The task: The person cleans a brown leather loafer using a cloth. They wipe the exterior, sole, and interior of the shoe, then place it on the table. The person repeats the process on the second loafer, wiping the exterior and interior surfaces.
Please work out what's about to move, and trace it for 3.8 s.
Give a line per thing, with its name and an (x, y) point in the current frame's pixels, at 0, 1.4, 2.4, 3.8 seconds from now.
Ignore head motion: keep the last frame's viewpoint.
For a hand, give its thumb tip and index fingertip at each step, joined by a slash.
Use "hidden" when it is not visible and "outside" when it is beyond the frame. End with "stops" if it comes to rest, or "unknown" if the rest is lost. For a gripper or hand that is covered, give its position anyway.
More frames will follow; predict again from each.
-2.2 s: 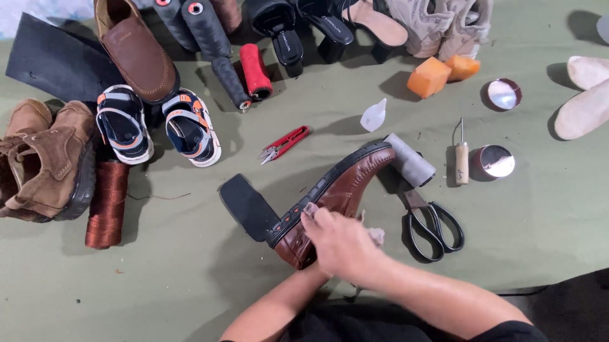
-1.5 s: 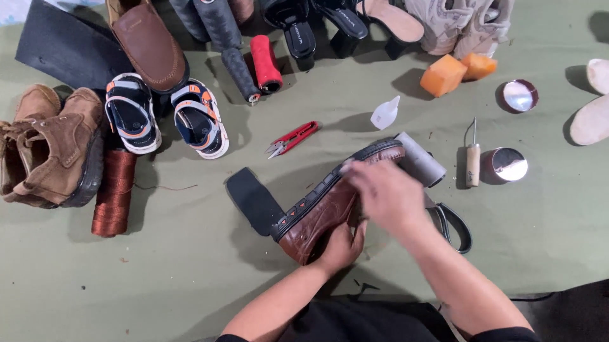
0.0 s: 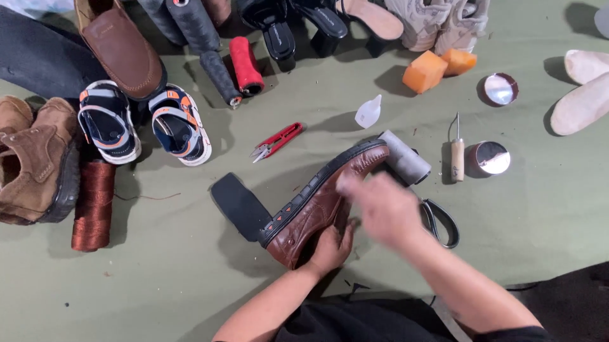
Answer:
small mauve cloth: (346, 182) (322, 228) (334, 186) (347, 175)
left hand: (356, 221)/(354, 234) (356, 222)/(353, 220) (351, 226)/(350, 229) (357, 227)/(357, 229)
right hand: (358, 196)/(345, 185) (331, 251)/(314, 232) (334, 207)/(325, 187) (344, 192)/(346, 179)

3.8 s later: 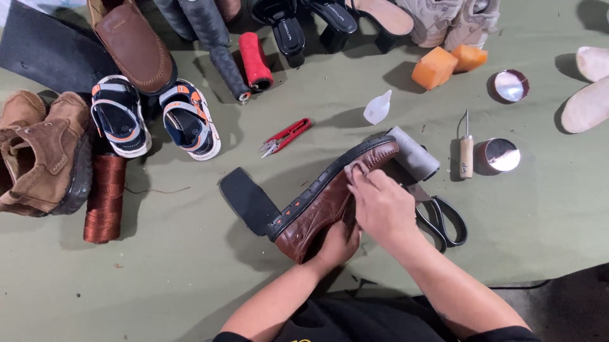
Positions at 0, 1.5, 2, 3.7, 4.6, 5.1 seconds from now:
brown leather loafer: (328, 198) (326, 196) (322, 194) (322, 192) (318, 181) (327, 187)
small mauve cloth: (356, 170) (361, 169) (358, 167) (498, 197) (339, 177) (354, 174)
left hand: (364, 223)/(364, 225) (363, 220)/(360, 227) (363, 248)/(350, 229) unknown
right hand: (353, 187)/(355, 174) (352, 189)/(356, 169) (356, 190)/(349, 172) (496, 152)/(491, 153) (343, 202)/(338, 187) (349, 197)/(352, 190)

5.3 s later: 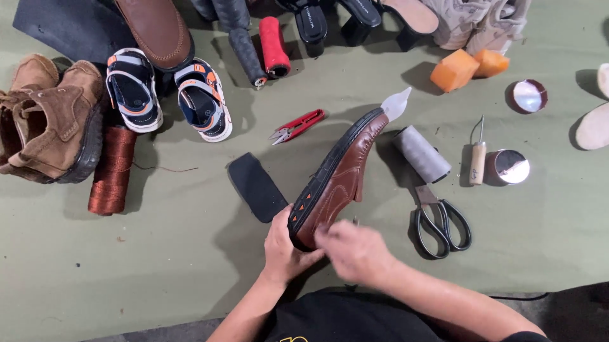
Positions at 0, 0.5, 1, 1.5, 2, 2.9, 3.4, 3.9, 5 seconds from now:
small mauve cloth: (322, 230) (316, 227) (310, 206) (324, 178) (369, 183) (348, 134) (339, 176) (311, 186) (341, 169)
right hand: (331, 238)/(320, 230) (333, 232)/(314, 227) (321, 211)/(312, 208) (332, 192)/(321, 187) (359, 175)/(360, 170) (350, 144)/(351, 144) (335, 167)/(324, 168) (326, 198)/(317, 196) (335, 162)/(333, 163)

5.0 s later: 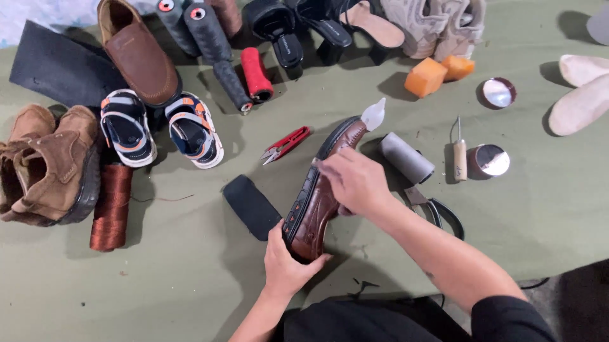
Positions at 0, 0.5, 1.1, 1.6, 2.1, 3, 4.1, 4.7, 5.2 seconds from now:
brown leather loafer: (318, 190) (322, 189) (312, 179) (329, 188) (327, 191) (330, 196) (350, 206) (344, 199) (356, 202)
small mauve cloth: (328, 181) (315, 247) (341, 248) (360, 285) (350, 280) (338, 270) hidden (343, 252) (346, 264)
left hand: (328, 257)/(280, 221) (326, 260)/(281, 222) (329, 256)/(275, 217) (338, 265)/(290, 221) (338, 266)/(290, 222) (320, 264)/(305, 234) (340, 262)/(322, 235) (333, 250)/(313, 227) (329, 251)/(324, 234)
right hand: (322, 174)/(321, 176) (323, 249)/(315, 248) (340, 209)/(333, 209) (343, 252)/(335, 257) (345, 250)/(347, 250) (333, 231)/(332, 222) (339, 248)/(332, 241) (346, 224)/(336, 218) (351, 246)/(350, 249)

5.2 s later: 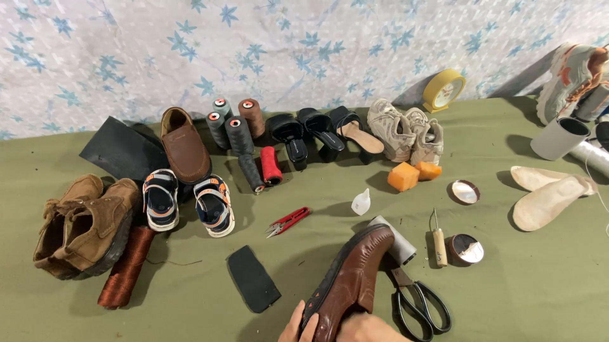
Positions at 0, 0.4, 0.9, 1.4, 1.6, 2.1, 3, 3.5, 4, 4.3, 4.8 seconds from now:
brown leather loafer: (348, 283) (345, 284) (339, 291) (315, 283) (307, 273) (338, 292) (344, 289) (314, 281) (305, 278) stops
small mauve cloth: outside outside outside outside outside outside (377, 320) (330, 287) (323, 293) (307, 305) (306, 286)
left hand: (321, 333)/(317, 313) (323, 339)/(317, 316) outside/(299, 313) (291, 341)/(269, 306) (275, 317)/(284, 331) (287, 341)/outside outside/(329, 341) (286, 329)/outside (277, 319)/outside (274, 318)/(274, 336) (274, 316)/(276, 333)
right hand: (343, 331)/(342, 334) (321, 341)/(315, 321) outside outside outside outside (379, 299)/(376, 299) (332, 280)/(329, 280) (319, 279)/(324, 286) (318, 308)/(305, 305) (310, 291)/(306, 289)

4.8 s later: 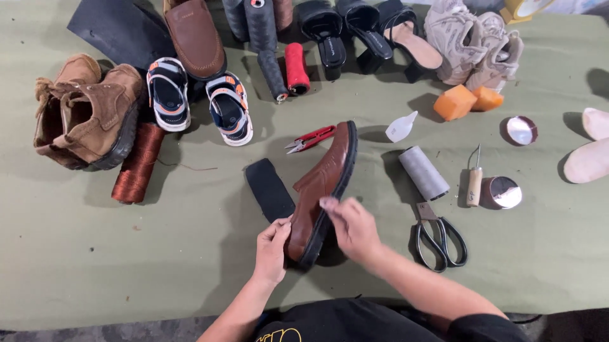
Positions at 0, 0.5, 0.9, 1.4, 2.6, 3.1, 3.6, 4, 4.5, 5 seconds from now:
brown leather loafer: (322, 192) (323, 195) (326, 196) (328, 191) (336, 186) stops
small mauve cloth: (328, 204) (335, 188) (353, 217) (350, 260) (345, 260) (346, 261) stops
left hand: (289, 226)/(290, 242) (290, 227)/(285, 245) (292, 227)/(287, 245) (292, 226)/(285, 243) (299, 218)/(290, 233) stops
right hand: (333, 210)/(328, 207) (339, 205)/(327, 188) (356, 189)/(349, 176) (313, 277)/(302, 274) (313, 269)/(304, 265) stops

